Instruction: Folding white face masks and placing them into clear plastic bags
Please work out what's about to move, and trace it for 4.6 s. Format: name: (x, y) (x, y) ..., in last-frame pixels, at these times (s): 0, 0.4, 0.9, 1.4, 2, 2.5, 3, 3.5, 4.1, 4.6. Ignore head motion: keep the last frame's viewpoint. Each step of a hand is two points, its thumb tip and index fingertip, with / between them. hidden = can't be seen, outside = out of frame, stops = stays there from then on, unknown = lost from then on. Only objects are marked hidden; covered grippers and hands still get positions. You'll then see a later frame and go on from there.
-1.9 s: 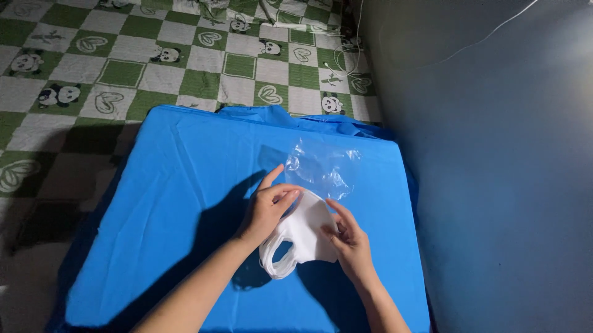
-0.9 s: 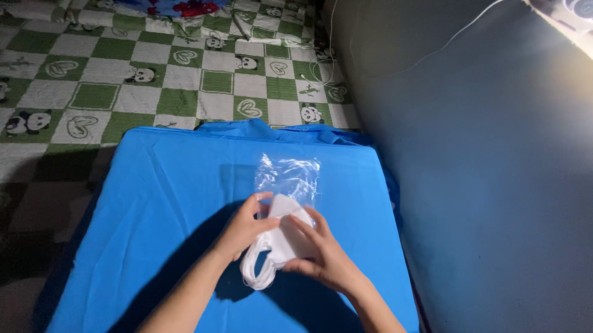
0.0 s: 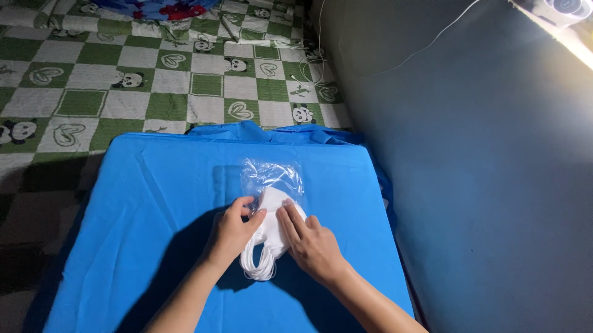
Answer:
stack of white face masks: (271, 229) (269, 224) (279, 204) (280, 188) (273, 175) (278, 178) (276, 182) (280, 177) (279, 181) (276, 184)
left hand: (263, 215)/(250, 201) (252, 211)/(252, 198) (250, 214)/(255, 187) (254, 219)/(252, 181) (260, 218)/(269, 174) (246, 225)/(254, 179) (246, 212)/(243, 190) (254, 205)/(256, 190) (249, 203)/(248, 199) (247, 207)/(243, 207)
right hand: (287, 237)/(283, 207) (285, 234)/(269, 207) (299, 213)/(274, 190) (289, 198)/(262, 172) (273, 192)/(254, 160) (293, 211)/(287, 183) (291, 233)/(293, 207) (292, 208)/(287, 196) (296, 249)/(282, 216) (302, 240)/(291, 221)

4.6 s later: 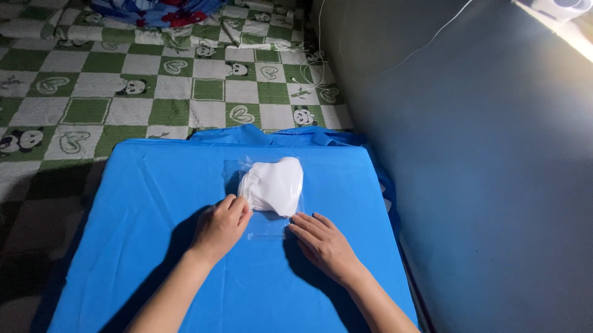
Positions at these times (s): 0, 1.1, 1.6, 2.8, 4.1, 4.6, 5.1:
stack of white face masks: (272, 186) (272, 186) (272, 186) (250, 249) hidden hidden hidden
clear plastic bag: (271, 194) (271, 191) (271, 191) (244, 253) hidden hidden hidden
stack of white face masks: hidden hidden hidden hidden (379, 209) (384, 208) (422, 180)
left hand: (245, 211)/(241, 211) (251, 210)/(245, 216) (250, 208)/(236, 211) (223, 295)/(233, 265) unknown
right hand: (300, 243)/(288, 224) (306, 216)/(305, 216) (303, 208)/(304, 207) (297, 246)/(290, 265) (371, 213)/(387, 214) (375, 211)/(398, 210) (429, 207)/(446, 187)

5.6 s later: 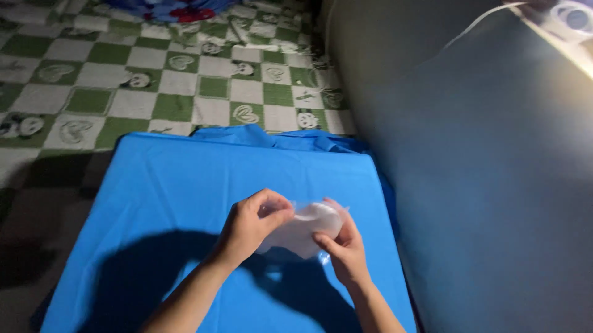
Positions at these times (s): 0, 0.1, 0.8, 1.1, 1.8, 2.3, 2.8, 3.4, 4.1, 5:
stack of white face masks: (304, 229) (299, 233) (287, 239) (346, 209) (362, 188) (365, 193) (368, 201) stops
clear plastic bag: (306, 228) (303, 227) (309, 174) (201, 188) (209, 193) (207, 190) (185, 196) stops
single white face mask: hidden hidden hidden hidden hidden hidden hidden (378, 192) (302, 221) (302, 223)
left hand: (290, 217)/(287, 212) (289, 214)/(285, 210) (276, 162)/(274, 150) (199, 154)/(191, 146) (205, 182)/(177, 158) (198, 179)/(174, 158) (282, 233)/(276, 200) (270, 214)/(275, 205) (266, 216)/(270, 202) (265, 225)/(269, 211)
right hand: (315, 239)/(324, 202) (310, 242)/(323, 202) (307, 242)/(320, 209) (370, 217)/(373, 205) (383, 189)/(394, 186) (384, 198)/(397, 193) (383, 199)/(395, 193) (395, 200)/(397, 202) (327, 231)/(328, 207) (561, 94)/(563, 80)

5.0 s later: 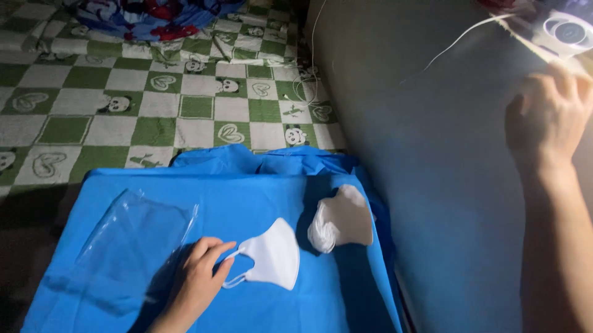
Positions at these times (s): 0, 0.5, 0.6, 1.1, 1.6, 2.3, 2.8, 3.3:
left hand: (229, 263)/(232, 246) (223, 269)/(227, 255) (226, 270)/(228, 256) (226, 270)/(227, 259) (226, 269)/(228, 259) (227, 268)/(228, 259) (227, 269)/(228, 263) (222, 272)/(223, 265)
right hand: (524, 100)/(525, 85) (555, 27)/outside (556, 22)/(591, 22) (557, 25)/outside (544, 28)/outside (544, 26)/outside (545, 31)/outside (548, 31)/outside

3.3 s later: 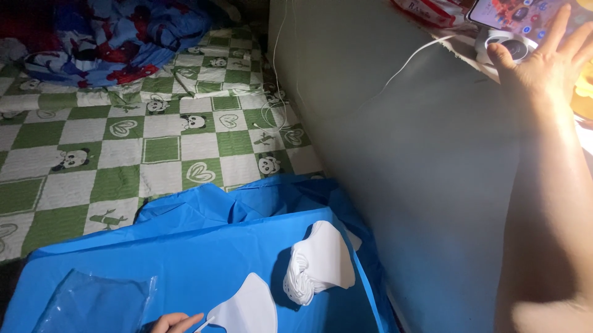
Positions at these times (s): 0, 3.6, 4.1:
single white face mask: (246, 308) (245, 312) (236, 323)
black smartphone: (517, 15) (483, 47) (380, 185)
left hand: (198, 331)/(199, 322) (208, 332)/outside outside/(207, 314)
right hand: (495, 46)/(568, 7) (508, 4)/(526, 2) (372, 166)/(390, 138)

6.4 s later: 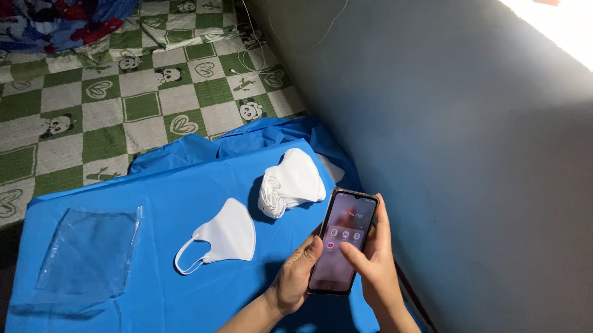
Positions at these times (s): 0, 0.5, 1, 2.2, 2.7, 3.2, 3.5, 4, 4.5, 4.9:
black smartphone: (343, 242) (339, 241) (342, 244) (343, 245) (349, 254) (346, 252) (347, 253) (349, 251) (350, 252) (343, 244)
left hand: (316, 239)/(340, 229) (313, 235)/(336, 224) (317, 239)/(340, 226) (319, 239)/(341, 223) (327, 247)/(347, 228) (324, 245)/(345, 228) (324, 247)/(345, 230) (326, 246)/(346, 228) (325, 246)/(346, 228) (318, 240)/(338, 220)
right hand: (341, 246)/(375, 196) (349, 255)/(373, 198) (363, 249)/(381, 200) (362, 250)/(379, 200) (395, 213)/(377, 205) (373, 238)/(373, 202) (383, 224)/(373, 204) (371, 230)/(374, 203) (370, 227)/(374, 205) (342, 286)/(373, 211)

